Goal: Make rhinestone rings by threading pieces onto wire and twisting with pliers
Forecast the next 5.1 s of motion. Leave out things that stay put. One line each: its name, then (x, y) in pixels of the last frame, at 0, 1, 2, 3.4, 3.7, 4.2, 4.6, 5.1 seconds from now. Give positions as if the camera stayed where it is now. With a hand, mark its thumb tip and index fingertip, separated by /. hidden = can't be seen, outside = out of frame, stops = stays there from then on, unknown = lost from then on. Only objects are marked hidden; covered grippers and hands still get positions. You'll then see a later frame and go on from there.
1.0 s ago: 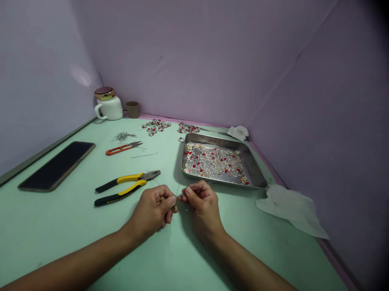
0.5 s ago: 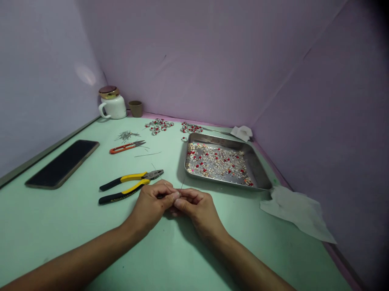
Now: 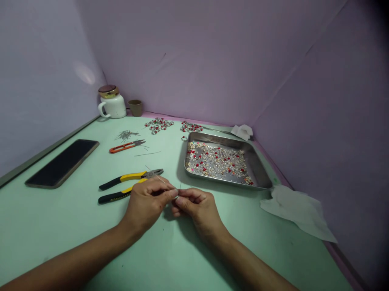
left hand: (178, 191)/(175, 202) (160, 169)/(157, 174) (178, 194)/(178, 195) (176, 198)/(176, 206) (178, 197)/(176, 200) (176, 193)/(176, 191) (179, 196)/(178, 198) (179, 197)/(175, 204)
right hand: (174, 199)/(173, 194) (180, 190)/(181, 184) (175, 194)/(177, 196) (180, 198)/(178, 201) (177, 200)/(170, 194) (178, 195)/(175, 186) (174, 199)/(173, 189) (172, 204)/(173, 195)

